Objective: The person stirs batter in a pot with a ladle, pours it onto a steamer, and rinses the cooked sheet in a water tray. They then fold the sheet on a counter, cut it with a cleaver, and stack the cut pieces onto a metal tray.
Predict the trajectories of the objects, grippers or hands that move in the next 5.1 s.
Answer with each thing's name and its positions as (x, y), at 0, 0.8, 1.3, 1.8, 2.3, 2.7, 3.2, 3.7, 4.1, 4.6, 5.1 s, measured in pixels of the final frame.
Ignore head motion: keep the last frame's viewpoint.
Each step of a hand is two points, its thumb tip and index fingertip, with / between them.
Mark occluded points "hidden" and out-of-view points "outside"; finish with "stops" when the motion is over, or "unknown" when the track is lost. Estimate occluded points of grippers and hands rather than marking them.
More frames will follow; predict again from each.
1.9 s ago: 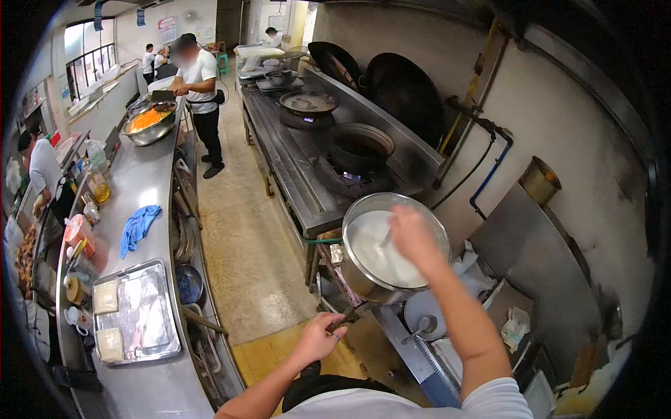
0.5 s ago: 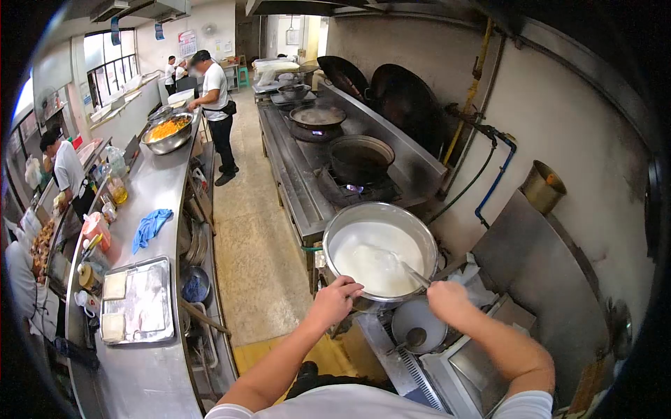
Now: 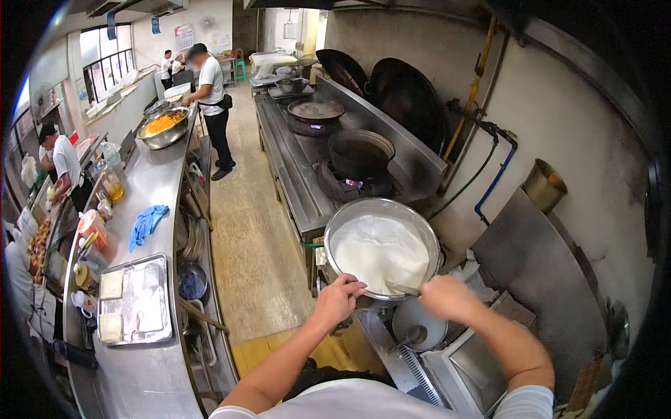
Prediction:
long metal ladle: (401, 287) (418, 283) (410, 270) (401, 287) (425, 276) (393, 281) (421, 278) (399, 270) (405, 286) (408, 283) (415, 267)
right hand: (430, 300)/(432, 300) (448, 284)/(453, 283) (432, 298)/(434, 293) (419, 299)/(428, 299) (449, 289)/(449, 286) (414, 302)/(419, 299) (438, 286)/(449, 287) (418, 305)/(423, 292) (428, 291)/(436, 298) (430, 303)/(432, 316) (441, 324)/(437, 322)

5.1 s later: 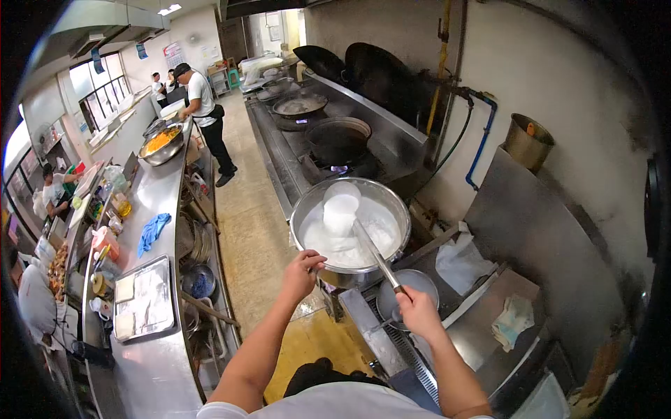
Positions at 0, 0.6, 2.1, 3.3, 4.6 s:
long metal ladle: (365, 237) (362, 230) (373, 243) (358, 239) (376, 271)
left hand: (323, 264)/(325, 260) (318, 265)/(321, 261) (315, 264)/(319, 260) (313, 269)/(321, 260) (368, 330)/(370, 319)
right hand: (400, 296)/(398, 295) (389, 283)/(397, 272) (390, 269)/(394, 265) (383, 289)/(380, 283) (401, 336)/(418, 319)

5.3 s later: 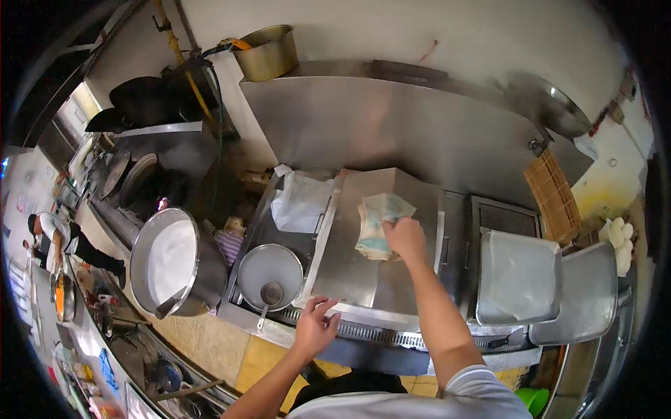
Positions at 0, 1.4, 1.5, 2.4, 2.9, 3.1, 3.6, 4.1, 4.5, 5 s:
steel steamer lid: (377, 241) (122, 364) (112, 386) outside stops
white and teal towel: (382, 224) (127, 403) (118, 416) outside outside outside stops
left hand: (339, 316)/(336, 303) outside outside outside outside outside outside outside outside (386, 405)/(384, 396)
right hand: (385, 226)/(399, 225) (142, 418)/outside outside outside outside outside outside outside outside/(265, 417) (395, 403)/(396, 393)

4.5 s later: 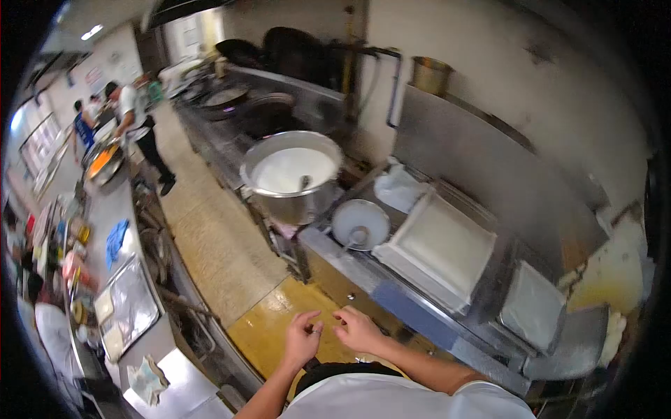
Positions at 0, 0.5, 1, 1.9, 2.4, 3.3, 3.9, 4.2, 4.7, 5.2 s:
white steaming cloth: (440, 249) (440, 249) (440, 249) (440, 253) (435, 262) (454, 265) (306, 390) outside hidden outside
left hand: (321, 325)/(319, 314) (441, 335)/(441, 325) (488, 325)/(490, 316) (437, 197)/(436, 193) (436, 187)/(434, 186) (374, 230)/(372, 231) outside unknown
right hand: (335, 328)/(336, 315) (443, 339)/(446, 331) (504, 315)/(506, 312) (504, 244)/(506, 244) (498, 236)/(499, 237) (536, 242)/(539, 242) (474, 290)/(482, 280) outside unknown

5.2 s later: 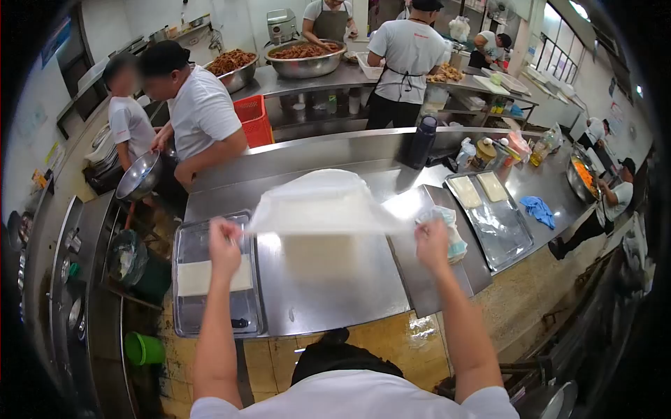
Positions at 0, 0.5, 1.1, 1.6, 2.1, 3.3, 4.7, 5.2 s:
white steaming cloth: (323, 207) (330, 239) (324, 241) (325, 240) (322, 240) (316, 248) (343, 287) (343, 287)
left hand: (234, 230)/(230, 229) (293, 279)/(288, 271) (295, 211)/(283, 200) (280, 218)/(274, 206) (264, 199)/(262, 198) (271, 240)/(271, 234) (388, 350)/(394, 339) (366, 406)/(377, 404)
right hand: (420, 233)/(421, 230) (393, 282)/(395, 277) (335, 196)/(348, 191) (347, 201)/(358, 193) (356, 185)/(355, 182) (281, 215)/(284, 196) (414, 361)/(426, 349) outside

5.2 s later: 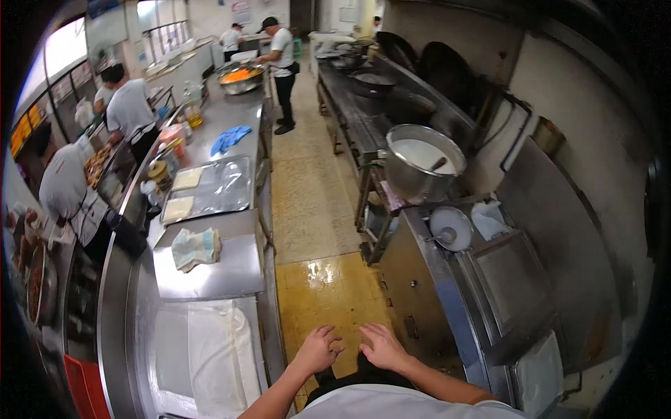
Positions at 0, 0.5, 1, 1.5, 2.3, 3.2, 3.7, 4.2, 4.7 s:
white steaming cloth: (539, 375) (539, 375) (539, 375) (542, 380) (540, 380) (539, 382) (584, 372) (608, 318) (572, 236)
left hand: (340, 349)/(339, 338) (454, 364)/(455, 355) (530, 378)/(532, 374) (531, 366)/(532, 365) (522, 371)/(520, 367) (548, 351)/(548, 350) (588, 323)/(594, 323) (610, 251)/(612, 246) (562, 158)/(560, 162)
right hand: (363, 346)/(363, 327) (468, 365)/(475, 349) (567, 366)/(568, 364) (544, 403)/(546, 404) (533, 415)/(531, 416) (551, 404)/(551, 404) unknown

